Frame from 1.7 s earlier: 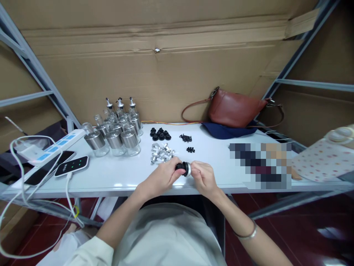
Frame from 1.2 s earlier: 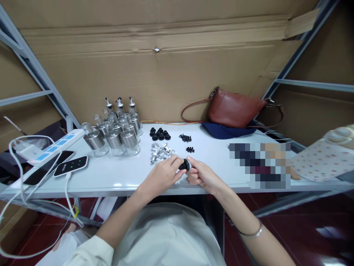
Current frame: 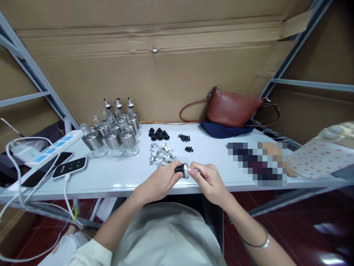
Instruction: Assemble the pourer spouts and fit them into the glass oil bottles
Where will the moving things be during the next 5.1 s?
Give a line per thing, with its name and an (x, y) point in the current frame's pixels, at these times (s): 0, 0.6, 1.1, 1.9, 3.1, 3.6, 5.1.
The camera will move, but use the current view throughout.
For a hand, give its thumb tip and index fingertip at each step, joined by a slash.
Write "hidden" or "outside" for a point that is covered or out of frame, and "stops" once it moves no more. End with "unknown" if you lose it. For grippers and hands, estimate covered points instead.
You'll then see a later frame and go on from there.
black rubber stopper: (180, 170) (179, 164) (177, 169) (178, 170) (173, 172) (174, 172) (169, 167)
silver metal spout: (187, 171) (185, 164) (184, 169) (184, 171) (178, 173) (178, 173) (174, 170)
left hand: (182, 171)/(182, 175) (180, 167)/(179, 167) (180, 170)/(175, 176) (181, 168)/(180, 175) (176, 170)/(167, 177) (176, 160)/(169, 176) (172, 155)/(165, 170)
right hand: (188, 169)/(195, 182) (186, 157)/(193, 172) (184, 168)/(192, 180) (185, 171)/(193, 181) (181, 176)/(186, 183) (181, 175)/(184, 181) (175, 173)/(178, 178)

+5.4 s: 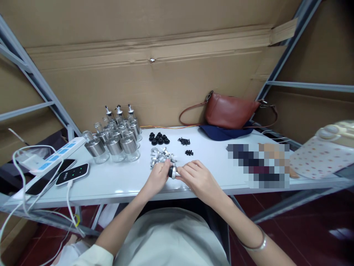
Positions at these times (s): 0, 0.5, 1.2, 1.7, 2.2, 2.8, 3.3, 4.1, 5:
black rubber stopper: (170, 171) (179, 171) (173, 167) (171, 171) (182, 173) (167, 164) (152, 134) hidden (148, 144)
silver metal spout: (175, 173) (182, 171) (177, 171) (177, 173) (186, 173) (183, 175) (183, 163) (178, 167) (178, 166)
left hand: (171, 158)/(167, 176) (177, 167)/(175, 178) (171, 159)/(172, 171) (176, 159)/(168, 173) (178, 169)/(179, 178) (161, 155)/(167, 166) (152, 136)/(153, 134) (151, 141)/(152, 141) (169, 172)/(170, 152)
right hand: (176, 176)/(179, 178) (182, 164)/(188, 179) (178, 167)/(177, 179) (179, 177)/(179, 175) (185, 164)/(189, 177) (185, 175)/(182, 180) (190, 162)/(186, 160) (184, 169)/(184, 170) (184, 169)/(179, 163)

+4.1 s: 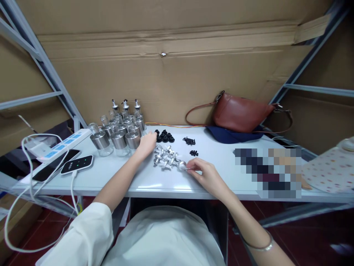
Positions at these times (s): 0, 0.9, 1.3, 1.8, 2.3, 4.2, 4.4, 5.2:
steel-sleeved glass bottle with pourer: (127, 115) (127, 115) (127, 115) (127, 115) (127, 115) hidden (90, 153) (115, 148)
steel-sleeved glass bottle: (138, 118) (138, 118) (138, 118) (138, 118) (138, 118) (141, 99) (135, 128) (133, 147)
assembled pourer with black flip cap: (137, 105) (137, 105) (137, 105) (137, 105) (137, 105) (150, 62) (132, 91) (128, 125)
left hand: (155, 138)/(156, 138) (173, 171)/(175, 150) (172, 170)/(174, 150) (162, 149)/(164, 138) (114, 96)/(116, 90) unknown
right hand: (189, 169)/(188, 170) (188, 169)/(184, 162) (186, 171)/(182, 162) (191, 166)/(190, 156) (166, 124)/(162, 116) (146, 67)/(147, 64) (129, 95)/(131, 90) (125, 130)/(125, 122)

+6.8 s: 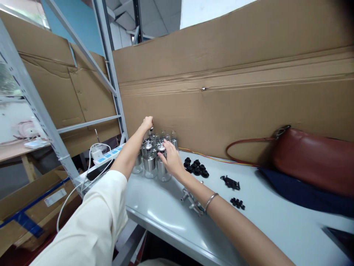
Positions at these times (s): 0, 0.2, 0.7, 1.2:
steel-sleeved glass bottle with pourer: (152, 136) (145, 125) (116, 157) (131, 171)
left hand: (155, 123)/(153, 121) (142, 109)/(144, 104) (114, 118)/(105, 117) (123, 143)/(120, 144)

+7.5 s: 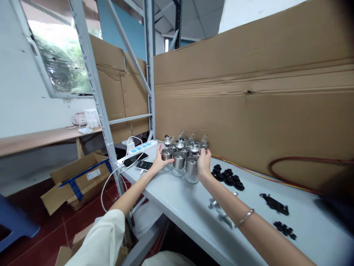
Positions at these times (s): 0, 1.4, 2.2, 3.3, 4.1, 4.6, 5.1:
steel-sleeved glass bottle: (192, 168) (199, 190) (223, 230) (216, 229) (199, 184) (198, 168) (199, 169)
assembled pourer with black flip cap: (195, 149) (198, 163) (220, 193) (218, 195) outside (288, 256) (268, 236)
left hand: (174, 160)/(161, 143) (197, 172)/(190, 159) (212, 199)/(221, 189) (211, 198)/(214, 202) (205, 186)/(194, 160) (197, 184)/(201, 167) (273, 254)/(266, 238)
right hand: (201, 148)/(201, 142) (195, 167)/(198, 172) (217, 200)/(208, 185) (213, 200)/(211, 188) unknown

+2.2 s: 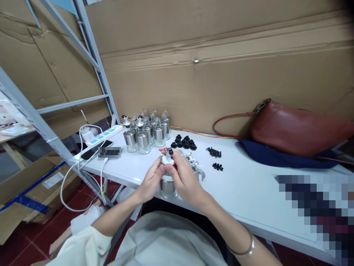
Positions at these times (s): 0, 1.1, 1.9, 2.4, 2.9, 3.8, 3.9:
steel-sleeved glass bottle: (168, 185) (163, 187) (158, 155) (157, 142) stops
assembled pourer with black flip cap: (168, 157) (165, 159) (261, 159) (215, 183) (205, 176) (196, 175) (198, 178)
left hand: (164, 164)/(173, 154) (161, 164)/(168, 166) (164, 155)/(153, 136) (160, 156)/(161, 141) (207, 186)/(206, 177) (199, 178)/(194, 171) (200, 183)/(196, 176)
right hand: (166, 163)/(159, 153) (162, 164)/(159, 155) (291, 163)/(252, 148) (220, 185)/(206, 180) (208, 177)/(199, 171) (203, 179)/(201, 174) (201, 179)/(200, 175)

